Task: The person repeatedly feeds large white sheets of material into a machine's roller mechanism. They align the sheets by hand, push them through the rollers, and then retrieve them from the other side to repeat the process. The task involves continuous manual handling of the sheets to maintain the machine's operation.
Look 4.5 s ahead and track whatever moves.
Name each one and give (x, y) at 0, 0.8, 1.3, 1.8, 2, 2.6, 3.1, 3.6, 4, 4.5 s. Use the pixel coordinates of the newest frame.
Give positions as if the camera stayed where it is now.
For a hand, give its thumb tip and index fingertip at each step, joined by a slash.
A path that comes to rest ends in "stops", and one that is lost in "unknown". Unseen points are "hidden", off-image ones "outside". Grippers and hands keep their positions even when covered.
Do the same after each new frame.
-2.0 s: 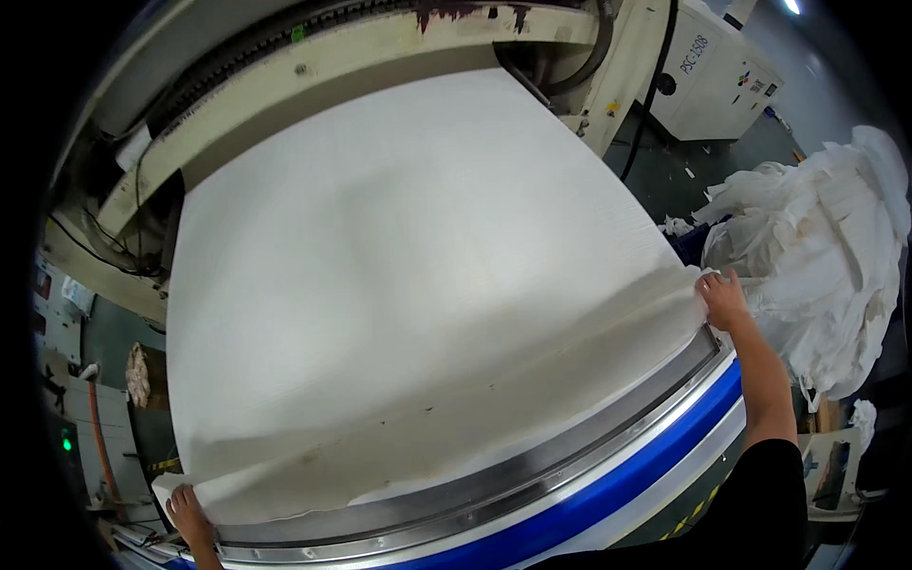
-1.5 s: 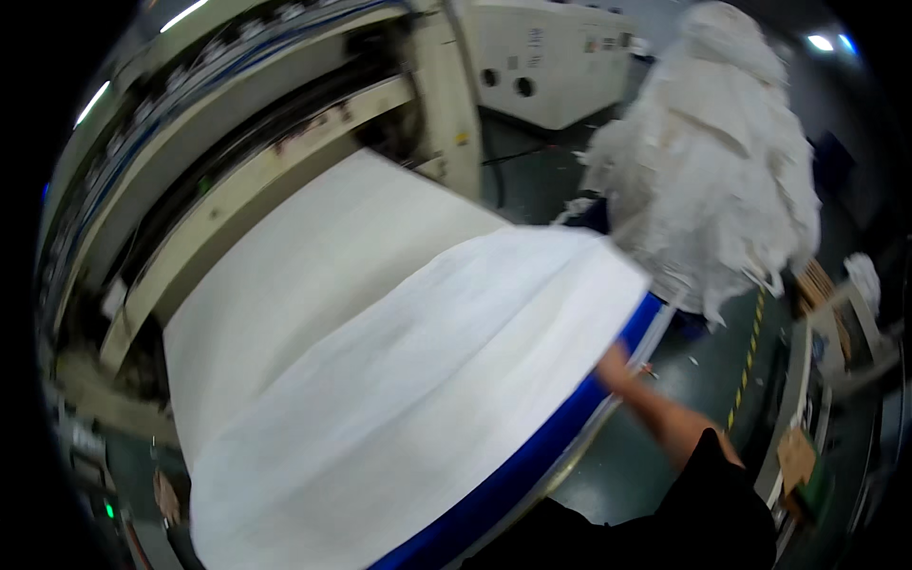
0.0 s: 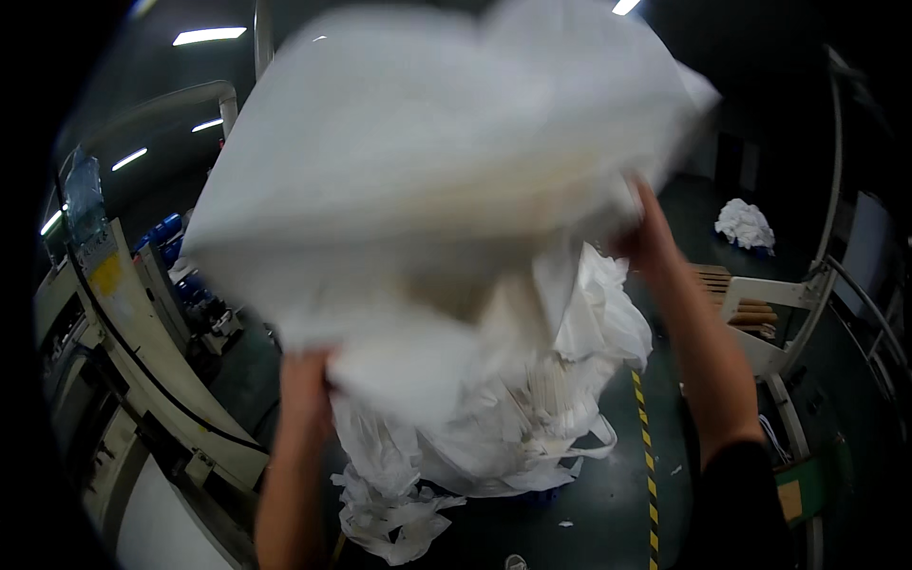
wide white pleated sheet: (449, 199) (435, 258) hidden hidden hidden hidden hidden hidden hidden hidden
left hand: (324, 352)/(323, 333) outside outside unknown
right hand: (647, 202)/(630, 218) (539, 287)/(541, 264) outside outside unknown

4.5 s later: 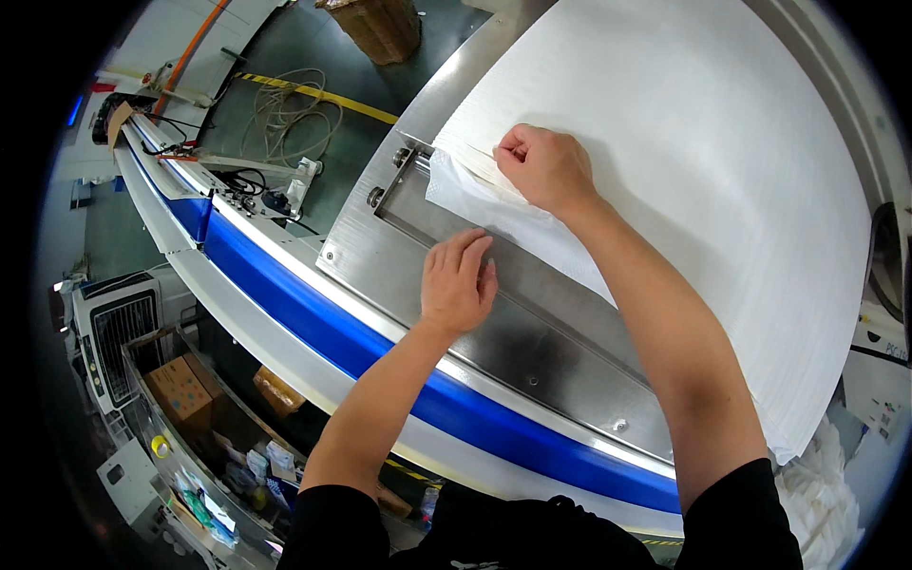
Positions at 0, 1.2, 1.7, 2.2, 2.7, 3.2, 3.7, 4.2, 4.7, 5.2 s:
white pleated fabric strip: (567, 249) (566, 242) (616, 300) (643, 330) (666, 369) (676, 364) (619, 435) (787, 474) hidden hidden
left hand: (485, 263)/(486, 236) (465, 196)/(471, 153) (437, 217)/(445, 188) (404, 176)/(414, 159) (370, 147)/(372, 138) (359, 149)/(373, 130) (650, 523)/(687, 475) (744, 471)/(766, 430) (677, 437)/(673, 413) (580, 390)/(579, 375)
right hand: (504, 152)/(511, 153) (509, 144)/(518, 145) (546, 236)/(556, 232) (772, 412)/(762, 418) (777, 453)/(776, 452) (791, 481)/(796, 468) (735, 511)/(748, 477) (794, 555)/(804, 551) (747, 503)/(749, 499) (695, 434)/(696, 423)

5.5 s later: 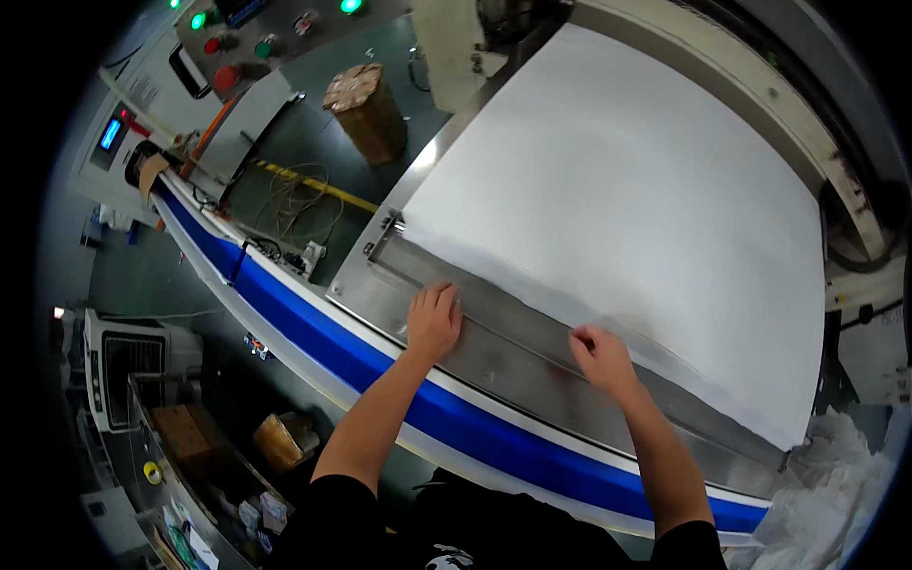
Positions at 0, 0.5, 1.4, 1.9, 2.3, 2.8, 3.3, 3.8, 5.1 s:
white pleated fabric strip: hidden (509, 274) (508, 282) (510, 278) (511, 301) (599, 350) (654, 394) (647, 386) (556, 486)
left hand: (458, 307)/(457, 290) (452, 298)/(448, 278) (427, 238)/(430, 211) (430, 237)/(431, 218) (416, 256)/(421, 240) (393, 238)/(405, 229) (364, 212)/(363, 211) (361, 219)/(371, 214) (295, 310)/(295, 300)
right hand: (576, 342)/(577, 338) (454, 217)/(460, 216) (455, 208)/(462, 209) (455, 207)/(463, 208) (457, 227)/(464, 230) (722, 386)/(717, 399) (781, 439)/(781, 442) (795, 459)/(795, 446) (733, 549)/(736, 545)

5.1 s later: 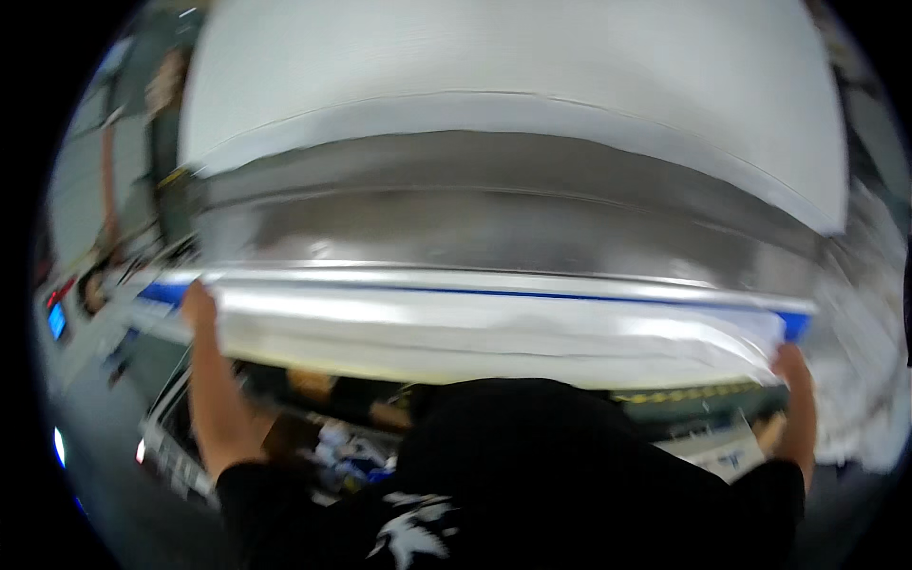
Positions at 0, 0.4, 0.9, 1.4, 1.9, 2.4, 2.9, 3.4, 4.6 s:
white pleated fabric strip: (492, 331) (500, 315) (124, 289) (124, 289) (124, 289) (124, 289) (124, 289) hidden hidden
white pleated fabric strip: hidden hidden hidden (285, 128) (287, 124) (282, 130) (393, 130) (597, 141) (532, 324)
left hand: (204, 292)/(202, 284) (227, 271)/(225, 263) (268, 190)/(255, 178) (271, 190)/(257, 178) (273, 190)/(258, 177) (226, 159)/(212, 136) (214, 189)/(212, 158) (199, 164)/(202, 161) (209, 312)/(215, 305)
right hand: (775, 364)/(778, 359) (745, 347)/(747, 335) (621, 241)/(628, 238) (226, 124)/(234, 115) (226, 115)/(235, 108) (224, 115)/(233, 109) (523, 104)/(540, 113) (799, 189)/(798, 205) (813, 339)/(810, 329)

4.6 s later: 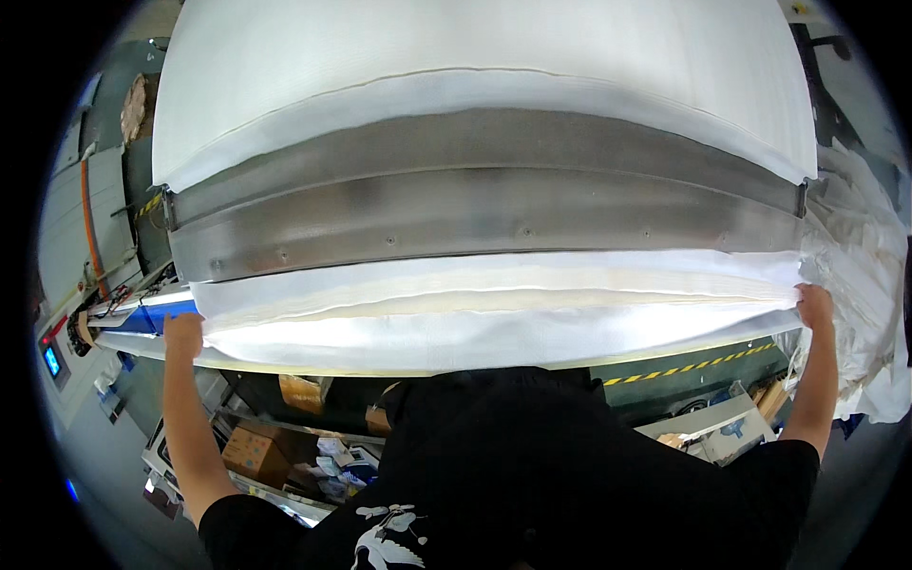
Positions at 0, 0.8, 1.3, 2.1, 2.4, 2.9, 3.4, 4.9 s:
white pleated fabric strip: (499, 306) (463, 310) (545, 289) (437, 294) (346, 310) (276, 333) (245, 345) (121, 324)
left hand: (192, 329)/(198, 322) (173, 309)/(170, 300) (243, 259)/(241, 248) (290, 231)/(287, 219) (448, 289)/(451, 264) (466, 344)/(479, 330) (457, 327)/(459, 301) (248, 199)/(232, 185)
right hand: (804, 300)/(800, 290) (779, 322)/(782, 320) (766, 314)/(770, 304) (667, 284)/(671, 270) (597, 301)/(608, 288) (507, 295)/(490, 290) (459, 266)/(444, 300) (189, 137)/(196, 133)

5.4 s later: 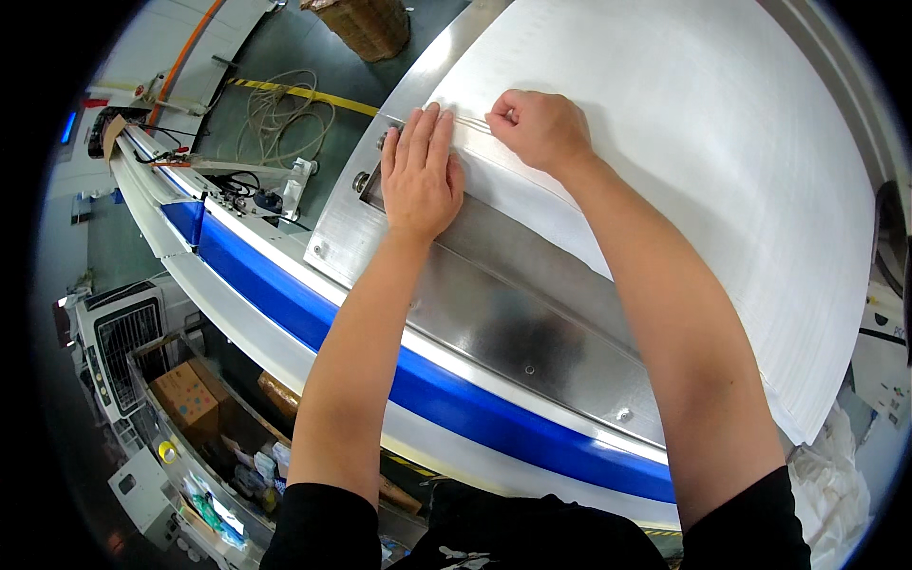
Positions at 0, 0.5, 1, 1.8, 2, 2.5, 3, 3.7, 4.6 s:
white pleated fabric strip: (556, 211) (550, 209) (609, 277) (658, 353) (648, 347) (651, 390) (566, 460) (587, 461) (465, 402)
left hand: (448, 157)/(447, 114) (439, 179)/(437, 151) (398, 174)/(428, 136) (339, 120)/(337, 117) (327, 137)/(338, 125) (268, 200)/(292, 184) (297, 339)/(294, 332) (356, 278)/(352, 258) (470, 233)/(461, 206)
right hand: (495, 118)/(503, 118) (498, 120)/(503, 122) (744, 355)/(740, 360) (793, 443)/(794, 438) (796, 447)/(798, 440) (796, 494)/(801, 483) (743, 522)/(742, 524) (718, 515)/(721, 501) (699, 424)/(697, 420)

